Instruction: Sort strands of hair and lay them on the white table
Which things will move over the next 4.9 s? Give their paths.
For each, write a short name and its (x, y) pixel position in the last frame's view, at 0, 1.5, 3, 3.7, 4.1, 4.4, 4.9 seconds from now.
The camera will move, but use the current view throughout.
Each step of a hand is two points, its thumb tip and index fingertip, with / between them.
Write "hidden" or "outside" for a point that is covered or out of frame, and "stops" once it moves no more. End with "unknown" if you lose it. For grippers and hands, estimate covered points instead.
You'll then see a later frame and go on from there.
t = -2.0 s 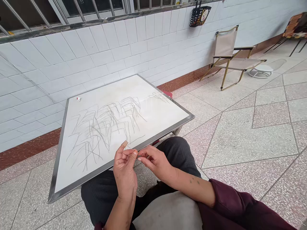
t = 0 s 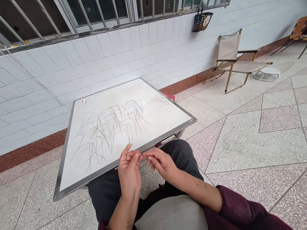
left hand: (138, 153)/(130, 145) (139, 151)/(132, 144) (137, 152)/(130, 145) (135, 151)/(126, 144) (127, 149)/(117, 144) (129, 151)/(120, 146) (121, 151)/(114, 147)
right hand: (149, 158)/(143, 156) (144, 160)/(143, 159) (146, 160)/(143, 161) (146, 161)/(143, 163) (147, 163)/(146, 167) (150, 167)/(150, 171) (155, 159)/(152, 155)

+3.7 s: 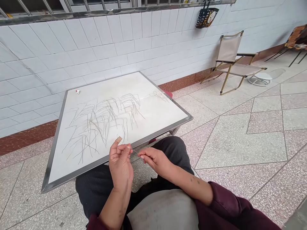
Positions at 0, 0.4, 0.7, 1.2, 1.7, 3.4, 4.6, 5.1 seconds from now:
thin dark bent hair strand: (135, 153) (133, 153) (134, 153) (135, 153) (138, 145) (149, 111) stops
thin pale hair strand: hidden hidden hidden hidden hidden (152, 99) (143, 134) (142, 142)
left hand: (130, 145)/(121, 138) (122, 143)/(111, 138) (124, 145)/(114, 140) (116, 144)/(108, 141) (133, 140)/(128, 136) unknown
right hand: (141, 156)/(137, 157) (142, 158)/(141, 162) (145, 161)/(144, 166) (150, 154)/(147, 149) (143, 146)/(141, 147) (154, 99)/(154, 100) (147, 141)/(144, 137) (146, 145)/(142, 140)

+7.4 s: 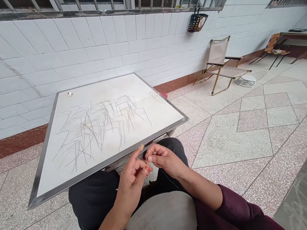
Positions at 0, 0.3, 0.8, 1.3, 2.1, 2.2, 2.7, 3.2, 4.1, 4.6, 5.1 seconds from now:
thin pale hair strand: (146, 162) (146, 162) (146, 162) (144, 160) (140, 152) (139, 153) (140, 155) (142, 158) (144, 158) (145, 154) (143, 155)
left hand: (147, 166)/(141, 147) (146, 166)/(141, 148) (146, 167)/(140, 147) (142, 163)/(133, 147) (138, 151)/(137, 141) (139, 150)/(138, 139) (139, 148)/(138, 136) (140, 155)/(143, 142) (143, 157)/(145, 140) (145, 152)/(144, 138) (144, 156)/(145, 141)
right hand: (148, 159)/(149, 158) (147, 158)/(149, 158) (147, 158)/(149, 158) (144, 156)/(143, 154) (143, 154)/(136, 150) (142, 155)/(134, 152) (142, 157)/(138, 156) (144, 157)/(143, 160) (146, 157)/(145, 161) (148, 153)/(146, 157) (146, 154)/(144, 157)

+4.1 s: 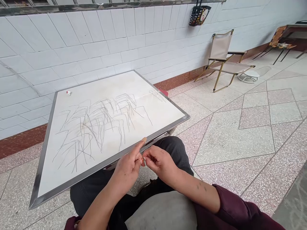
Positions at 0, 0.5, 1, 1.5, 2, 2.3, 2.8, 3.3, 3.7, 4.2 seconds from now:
thin pale hair strand: (143, 158) (144, 155) (143, 156) (143, 155) (143, 154) (143, 151) (142, 154) (140, 153) (138, 154) (135, 157)
left hand: (143, 158)/(145, 140) (145, 153)/(144, 138) (144, 157)/(145, 141) (141, 154)/(142, 139) (134, 151)/(138, 141) (136, 152)/(134, 140) (138, 150)/(131, 138) (137, 149)/(130, 137) (136, 150)/(127, 139) (132, 151)/(122, 141)
right hand: (146, 158)/(145, 162) (148, 153)/(146, 157) (146, 155)/(144, 157) (145, 154)/(142, 157) (145, 152)/(144, 157) (145, 149)/(145, 155) (142, 153)/(143, 158) (140, 153)/(141, 158) (138, 154)/(141, 159) (136, 157)/(137, 160)

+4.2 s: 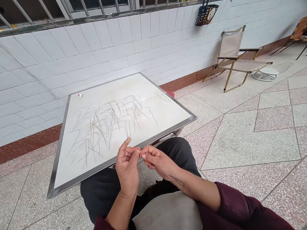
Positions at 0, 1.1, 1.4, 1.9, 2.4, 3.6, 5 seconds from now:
thin pale hair strand: (141, 154) (141, 157) (141, 157) (140, 158) (139, 158) (134, 161) (125, 154)
left hand: (138, 148)/(129, 139) (136, 149)/(128, 140) (136, 149)/(128, 141) (135, 150)/(127, 141) (136, 153)/(125, 140) (130, 154)/(117, 143) (116, 146)/(114, 138)
right hand: (141, 154)/(142, 157) (141, 160)/(141, 158) (141, 160)/(143, 161) (142, 161)/(141, 165) (140, 160)/(139, 160) (137, 162)/(135, 161) (126, 155)/(128, 159)

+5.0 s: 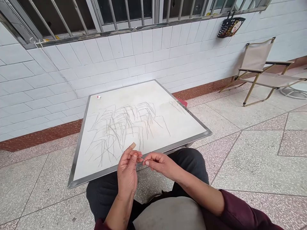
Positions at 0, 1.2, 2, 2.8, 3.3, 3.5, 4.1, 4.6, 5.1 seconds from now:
thin pale hair strand: (143, 161) (144, 160) (146, 166) (139, 160) (141, 160) (141, 158) (146, 153) (149, 152) (150, 153)
left hand: (136, 153)/(133, 144) (130, 147)/(130, 143) (129, 151)/(129, 148) (136, 155)/(137, 148) (131, 156)/(130, 149) (130, 155)/(131, 150) (136, 157)/(136, 148) (140, 157)/(136, 146) (142, 162)/(143, 147)
right hand: (145, 162)/(145, 166) (148, 160)/(145, 165) (151, 170)/(151, 171) (139, 162)/(135, 162) (144, 160)/(142, 162) (144, 159)/(142, 160) (147, 153)/(146, 156) (152, 150)/(149, 152) (154, 152)/(151, 154)

